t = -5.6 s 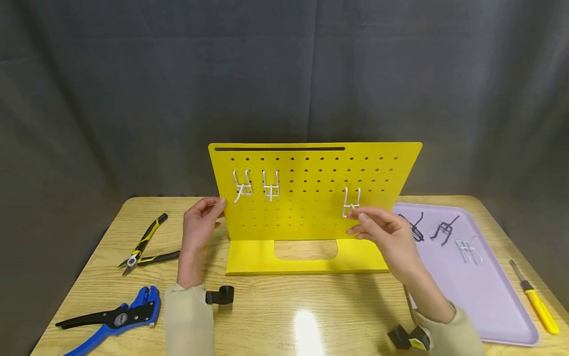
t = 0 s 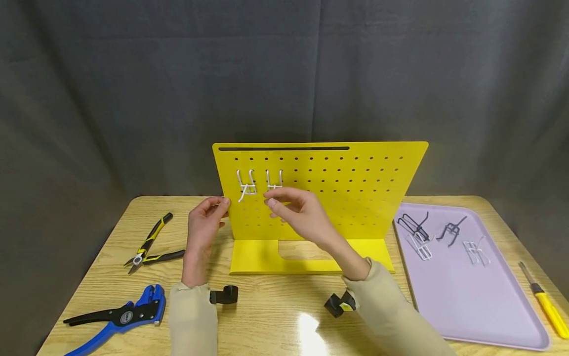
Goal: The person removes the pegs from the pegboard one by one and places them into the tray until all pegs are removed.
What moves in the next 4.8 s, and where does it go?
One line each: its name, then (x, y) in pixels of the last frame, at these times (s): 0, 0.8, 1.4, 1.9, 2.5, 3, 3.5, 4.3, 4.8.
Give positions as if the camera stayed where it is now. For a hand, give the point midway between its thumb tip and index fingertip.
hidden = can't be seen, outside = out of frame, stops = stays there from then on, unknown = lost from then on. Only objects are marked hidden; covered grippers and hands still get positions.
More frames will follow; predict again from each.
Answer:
white wire peg hook: (275, 184) (275, 187) (299, 198) (320, 217) (353, 234) (399, 244) (430, 254) (446, 256) (446, 256)
right hand: (270, 199) (276, 198) (304, 204) (328, 218) (358, 232) (404, 240) (435, 249) (449, 245) (447, 243)

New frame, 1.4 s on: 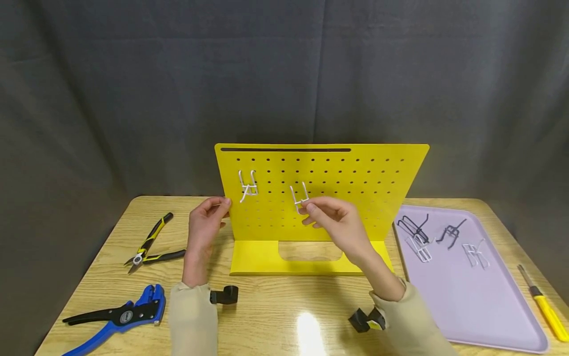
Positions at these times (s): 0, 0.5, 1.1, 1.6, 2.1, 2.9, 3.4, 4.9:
white wire peg hook: (300, 199) (321, 218) (354, 236) (399, 245) (430, 256) (446, 258) stops
right hand: (305, 205) (328, 219) (359, 233) (404, 241) (435, 251) (449, 247) (447, 245) (339, 224)

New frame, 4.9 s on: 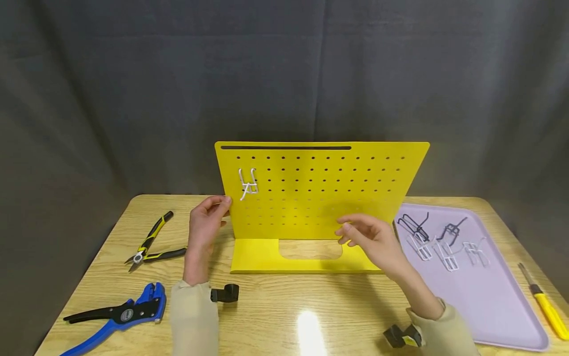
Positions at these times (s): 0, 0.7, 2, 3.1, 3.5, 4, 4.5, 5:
white wire peg hook: (248, 184) (248, 184) (248, 184) (246, 188) (265, 196) (309, 229) (354, 237) (396, 252)
right hand: (339, 222) (267, 215) (245, 198) (248, 203) (273, 207) (318, 230) (360, 234) (401, 247)

